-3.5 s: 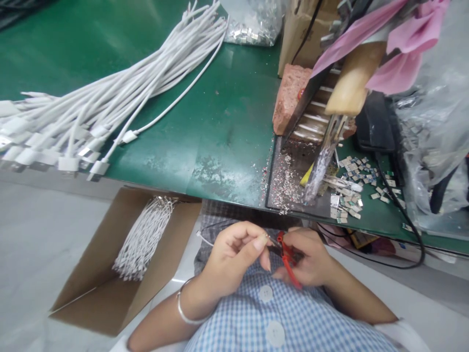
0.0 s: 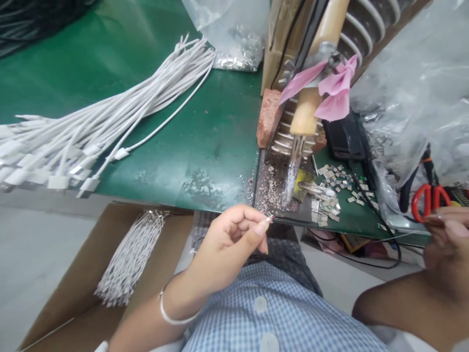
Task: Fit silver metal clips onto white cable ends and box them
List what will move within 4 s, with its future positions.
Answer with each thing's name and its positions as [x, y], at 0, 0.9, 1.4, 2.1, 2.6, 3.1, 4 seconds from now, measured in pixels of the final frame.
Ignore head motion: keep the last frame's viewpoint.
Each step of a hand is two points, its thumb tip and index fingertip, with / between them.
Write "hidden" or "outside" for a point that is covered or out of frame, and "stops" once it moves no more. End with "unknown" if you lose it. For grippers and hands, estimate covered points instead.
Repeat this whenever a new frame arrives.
short white cable: [267, 221] [275, 217] stops
thin solder wire: [434, 218] [384, 214] stops
right hand: [437, 223]/[435, 218] [382, 219]/[387, 220] stops

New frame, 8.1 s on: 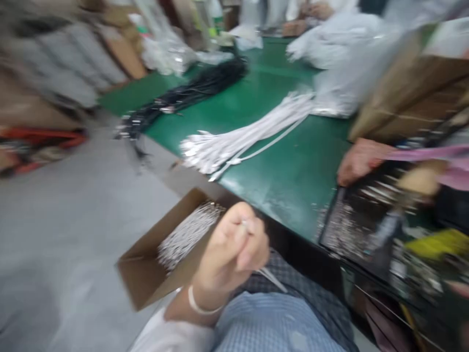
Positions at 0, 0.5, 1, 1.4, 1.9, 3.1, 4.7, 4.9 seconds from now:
short white cable: [267, 275] [288, 262] [301, 254] [308, 249] [311, 248] [315, 249] hidden hidden
yellow sponge in a metal binder clip: [436, 249] [406, 247] [394, 246] [388, 247] [388, 248] [407, 264] [389, 215] [389, 215]
small silver metal clip: hidden hidden hidden hidden hidden hidden outside [467, 268]

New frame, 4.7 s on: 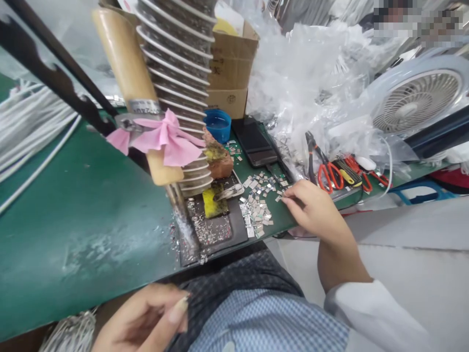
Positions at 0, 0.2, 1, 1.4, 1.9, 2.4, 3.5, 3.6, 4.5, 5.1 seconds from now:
short white cable: hidden hidden [176, 340] [175, 338] [167, 308] [164, 304] [165, 304] [163, 305] [169, 307] [163, 310]
thin solder wire: hidden hidden hidden hidden [211, 288] [210, 276] [208, 275] [209, 275] [210, 276] [206, 274]
small silver metal clip: [281, 195] [276, 197] [214, 308] [217, 303] [209, 270] [207, 265] stops
right hand: [286, 197]/[285, 201] [279, 199]/[281, 201] [232, 300]/[216, 318] [235, 288]/[216, 298] [228, 283]/[220, 299] [227, 277]/[215, 295] [224, 276]/[216, 289] [223, 275]/[215, 287] [225, 279]/[215, 291] [220, 273]/[210, 288]

